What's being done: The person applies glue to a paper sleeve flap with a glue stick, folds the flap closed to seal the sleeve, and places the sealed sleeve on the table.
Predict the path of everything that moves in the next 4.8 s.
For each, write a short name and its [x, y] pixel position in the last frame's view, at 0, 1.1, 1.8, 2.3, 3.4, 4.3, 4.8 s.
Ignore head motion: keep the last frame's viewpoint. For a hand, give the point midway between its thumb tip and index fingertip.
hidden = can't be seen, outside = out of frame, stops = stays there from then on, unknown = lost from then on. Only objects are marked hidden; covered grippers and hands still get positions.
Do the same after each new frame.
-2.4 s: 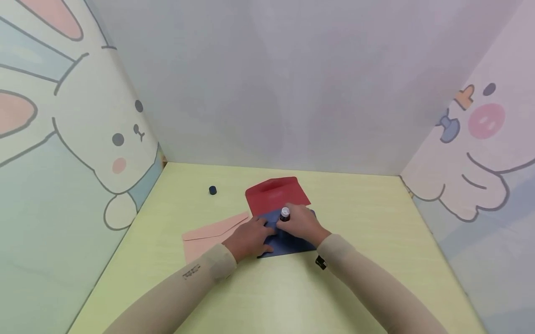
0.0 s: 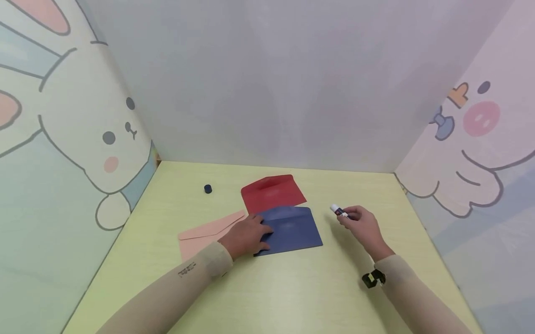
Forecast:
glue stick: [342, 212] [344, 221] [350, 221] [348, 221] [349, 218] stops
left hand: [271, 244] [269, 224] [273, 222] [278, 231] [273, 229] [273, 230] [281, 231]
right hand: [342, 215] [344, 225] [350, 224] [348, 224] [349, 221] stops

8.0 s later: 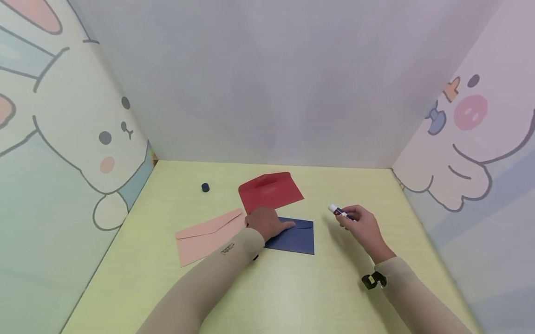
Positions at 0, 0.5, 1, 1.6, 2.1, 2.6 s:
left hand: [283, 231] [273, 228] [271, 228] [283, 231] [278, 231] [269, 227]

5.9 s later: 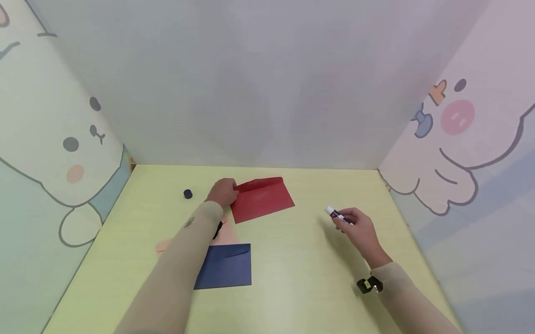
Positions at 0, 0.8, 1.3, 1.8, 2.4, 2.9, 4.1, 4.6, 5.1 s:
red envelope: [262, 199] [274, 226] stops
glue stick: [338, 215] [330, 215] [298, 206] [273, 213] [286, 213] [291, 212] [272, 214] [285, 213] [287, 213]
left hand: [235, 193] [251, 212] [258, 240] stops
right hand: [337, 218] [328, 218] [294, 212] [270, 221] [282, 221] [287, 220] [270, 222] [282, 221] [284, 220]

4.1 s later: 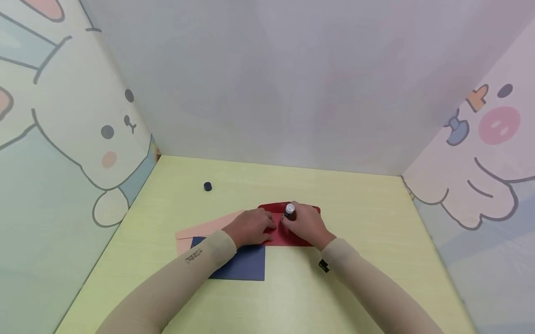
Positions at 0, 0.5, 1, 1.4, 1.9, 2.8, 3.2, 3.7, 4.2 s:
glue stick: [289, 213] [303, 213] [304, 213] [306, 211] [289, 211] [301, 213] [304, 213] [305, 213] [310, 208]
right hand: [286, 221] [299, 221] [301, 220] [304, 218] [286, 218] [298, 220] [301, 220] [302, 220] [305, 215]

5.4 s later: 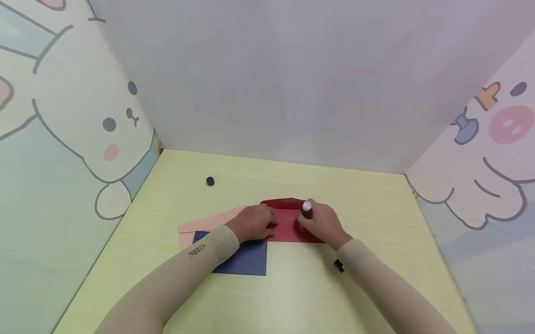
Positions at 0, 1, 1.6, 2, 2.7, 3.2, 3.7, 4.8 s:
glue stick: [306, 211] [341, 215] [353, 219] [359, 222] [360, 222] [355, 219] stops
left hand: [276, 235] [273, 230] [274, 211] [278, 209] [288, 217] [292, 220] [280, 212] [281, 216]
right hand: [303, 218] [339, 217] [350, 221] [356, 224] [357, 223] [352, 220] stops

